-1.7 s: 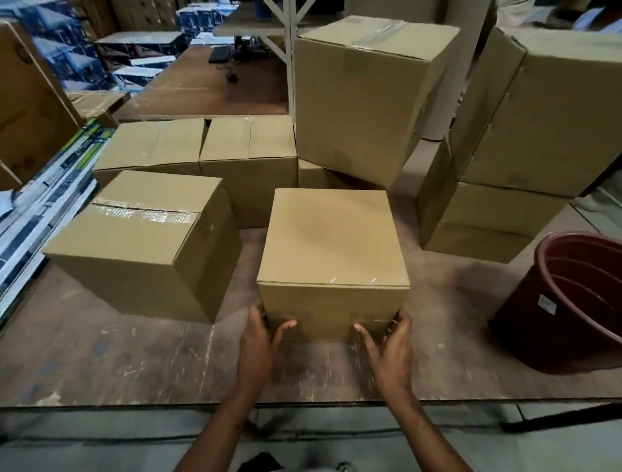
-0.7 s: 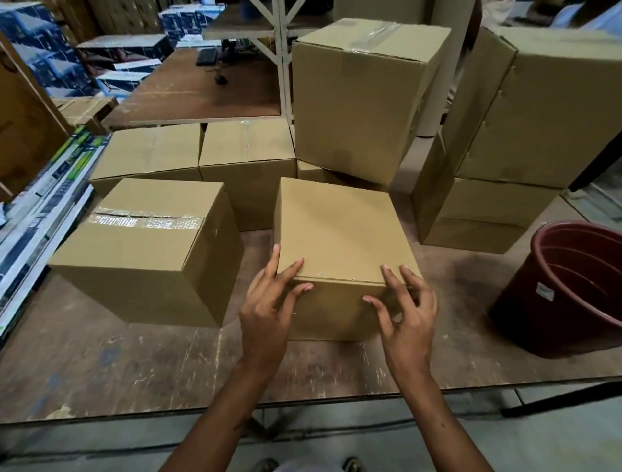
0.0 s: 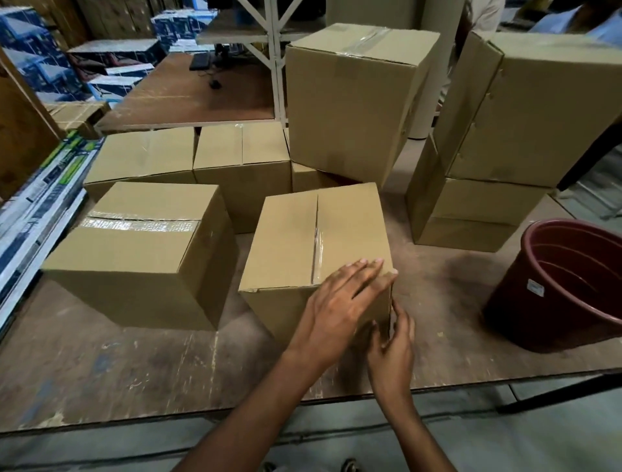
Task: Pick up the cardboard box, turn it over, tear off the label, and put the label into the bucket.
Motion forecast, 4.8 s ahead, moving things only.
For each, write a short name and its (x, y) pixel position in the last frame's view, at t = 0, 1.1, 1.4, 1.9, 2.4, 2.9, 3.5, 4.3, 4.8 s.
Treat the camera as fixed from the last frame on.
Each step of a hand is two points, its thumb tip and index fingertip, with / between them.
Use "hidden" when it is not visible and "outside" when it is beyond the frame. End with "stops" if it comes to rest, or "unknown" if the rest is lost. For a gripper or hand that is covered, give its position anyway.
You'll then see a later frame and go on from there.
small brown cardboard box: (319, 263) (339, 265) (360, 263) (375, 262) (381, 257) (331, 253) (327, 272) (345, 283) (347, 287)
white barcode label with clear tape: hidden hidden hidden hidden (306, 277) (276, 238) (287, 235) (292, 256) (291, 255)
left hand: (358, 294)/(387, 261) (316, 295)/(313, 269) (311, 295)/(314, 276) (316, 293)/(308, 262) (340, 330)/(315, 293) (303, 300)/(281, 266) (300, 302)/(281, 267) (274, 268)/(267, 248) (283, 259)/(283, 245)
right hand: (374, 320)/(391, 296) (338, 303)/(354, 266) (319, 307)/(325, 254) (320, 292)/(332, 253) (340, 276)/(342, 240) (377, 249)/(380, 222) (357, 286)/(366, 268) (289, 283)/(290, 259) (299, 263)/(297, 244)

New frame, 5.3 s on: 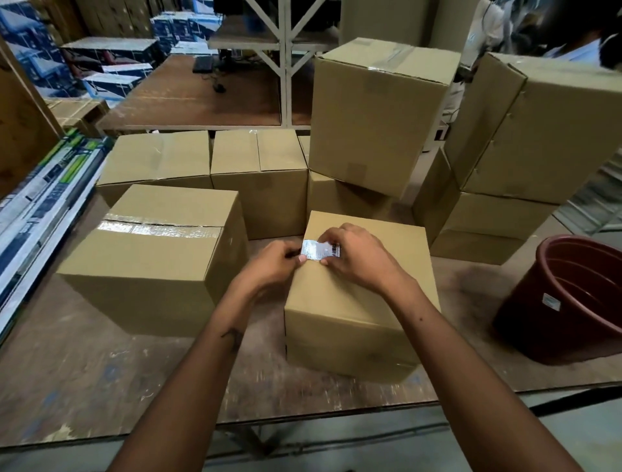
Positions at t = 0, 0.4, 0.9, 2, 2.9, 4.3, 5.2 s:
small brown cardboard box: (362, 295) (349, 301) (354, 304) (361, 316) (357, 312) (332, 301) (332, 301)
white barcode label with clear tape: (320, 250) (314, 247) (296, 242) (311, 235) (300, 197) (392, 260) (551, 279)
left hand: (305, 256)/(311, 246) (300, 252)/(307, 234) (313, 271)/(306, 251) (332, 258)/(285, 245) (331, 257)/(290, 238) (365, 266)/(362, 269) (502, 275)/(496, 267)
right hand: (323, 257)/(321, 239) (317, 247)/(323, 238) (310, 248)/(316, 250) (300, 220)/(298, 227) (294, 197)/(296, 190) (403, 250)/(397, 248) (550, 286)/(562, 282)

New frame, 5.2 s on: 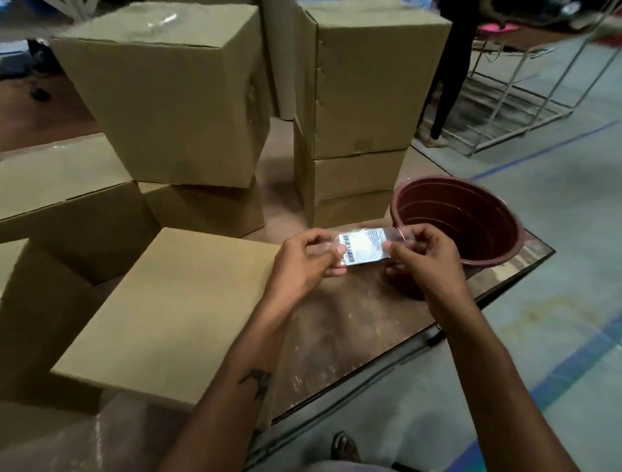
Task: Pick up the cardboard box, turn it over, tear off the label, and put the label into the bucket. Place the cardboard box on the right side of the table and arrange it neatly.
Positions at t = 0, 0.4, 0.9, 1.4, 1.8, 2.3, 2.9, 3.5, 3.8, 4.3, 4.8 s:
small brown cardboard box: (180, 326) (180, 326) (180, 326) (180, 326) (180, 326) (214, 314) (204, 283) (221, 297) (202, 307) (214, 301) (242, 286)
white barcode label with clear tape: (363, 246) (437, 223) (451, 232) (437, 244) hidden hidden hidden hidden hidden hidden hidden
left hand: (339, 247)/(335, 239) (396, 231)/(391, 219) (414, 222)/(412, 213) (404, 223)/(403, 218) (333, 239)/(328, 229) (154, 299)/(110, 284) (108, 330)/(92, 315) (170, 393)/(120, 348) (101, 342)/(79, 322) (132, 296)/(110, 295) (234, 278)/(197, 226)
right hand: (385, 243)/(395, 236) (453, 223)/(461, 211) (462, 224)/(455, 216) (443, 215)/(441, 209) (331, 246)/(319, 232) (229, 287)/(240, 255) (227, 313)/(253, 267) (281, 355)/(288, 324) (254, 299)/(263, 280) (231, 276)/(260, 254) (322, 304)/(324, 293)

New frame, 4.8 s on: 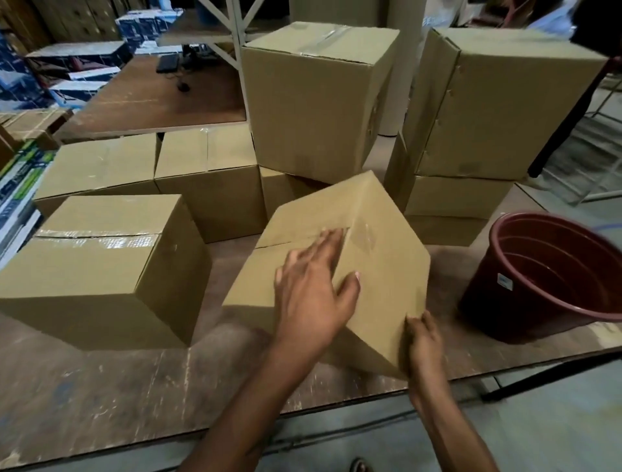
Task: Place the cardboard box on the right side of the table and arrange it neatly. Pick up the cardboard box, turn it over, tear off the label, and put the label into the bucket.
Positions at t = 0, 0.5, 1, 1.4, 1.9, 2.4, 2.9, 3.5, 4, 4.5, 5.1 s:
small brown cardboard box: (335, 274) (385, 282) (401, 286) (425, 278) (440, 271) (440, 255) (429, 235) (428, 215) (428, 213) (428, 204) (430, 207)
left hand: (357, 259)/(336, 209) (420, 335)/(439, 308) (373, 316)/(352, 259) (399, 304)/(381, 249) (410, 292)/(396, 240) (405, 264)/(393, 222) (397, 241)/(386, 204) (393, 218)/(386, 186) (395, 215)/(405, 191) (399, 205)/(405, 181) (327, 163)/(313, 139)
right hand: (409, 310)/(410, 302) (415, 355)/(434, 349) (429, 329)/(463, 281) (459, 317)/(490, 272) (471, 306)/(507, 265) (464, 288)/(500, 251) (452, 264)/(479, 232) (431, 240)/(467, 208) (449, 236)/(454, 205) (448, 224)/(452, 195) (374, 170)/(382, 150)

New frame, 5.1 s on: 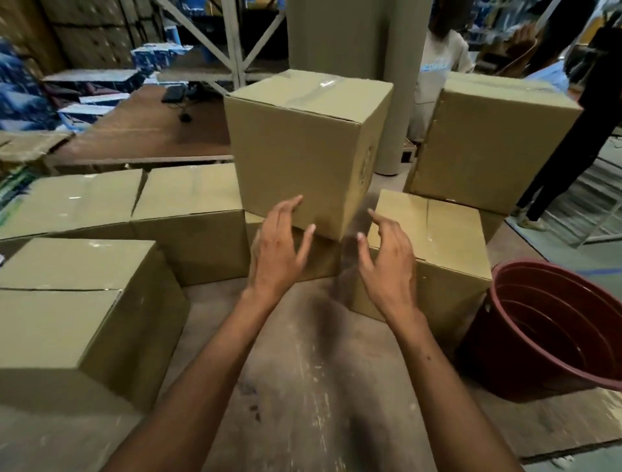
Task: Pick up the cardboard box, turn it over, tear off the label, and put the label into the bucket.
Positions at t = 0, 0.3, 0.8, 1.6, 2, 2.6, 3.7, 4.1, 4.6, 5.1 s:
taped brown cardboard box: (307, 152) (304, 153) (303, 164) (299, 276) (295, 341) (296, 350) (294, 363) (300, 362) (294, 360) (289, 333)
left hand: (311, 220)/(296, 194) (273, 145)/(226, 119) (269, 165)/(225, 140) (218, 367)/(196, 331) (230, 433)/(202, 401) (256, 452)/(225, 414) (292, 418)/(282, 364) (272, 360)/(261, 319) (268, 321)/(231, 281) (271, 344)/(209, 291)
right hand: (362, 229)/(372, 208) (332, 168)/(368, 146) (337, 183)/(381, 161) (380, 362)/(398, 318) (349, 417)/(373, 382) (345, 438)/(361, 406) (305, 405)/(306, 357) (307, 395)/(301, 357) (319, 326)/(328, 296) (323, 335)/(333, 294)

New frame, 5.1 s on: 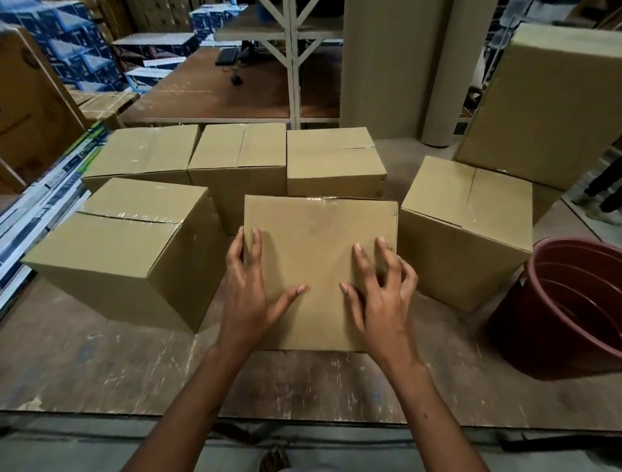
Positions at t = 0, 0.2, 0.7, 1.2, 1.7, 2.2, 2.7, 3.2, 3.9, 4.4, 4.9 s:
taped brown cardboard box: (319, 274) (317, 284) (304, 277) (298, 281) (297, 283) (298, 279) (303, 280) (299, 265) (302, 283) stops
left hand: (302, 281)/(252, 228) (292, 308)/(247, 247) (282, 330)/(234, 291) (278, 316)/(262, 285) (295, 315)/(281, 266) (277, 236)/(263, 212) (272, 212)/(247, 202) (274, 264)/(251, 227) (280, 327)/(254, 300) (301, 289)/(289, 257) (282, 279)/(269, 249)
right hand: (349, 280)/(363, 244) (338, 303)/(354, 264) (339, 335)/(363, 290) (307, 319)/(317, 281) (298, 290)/(297, 266) (315, 234)/(319, 216) (312, 213)/(329, 194) (327, 265)/(348, 228) (326, 334)/(345, 304) (315, 293)/(313, 272) (339, 281)/(344, 256)

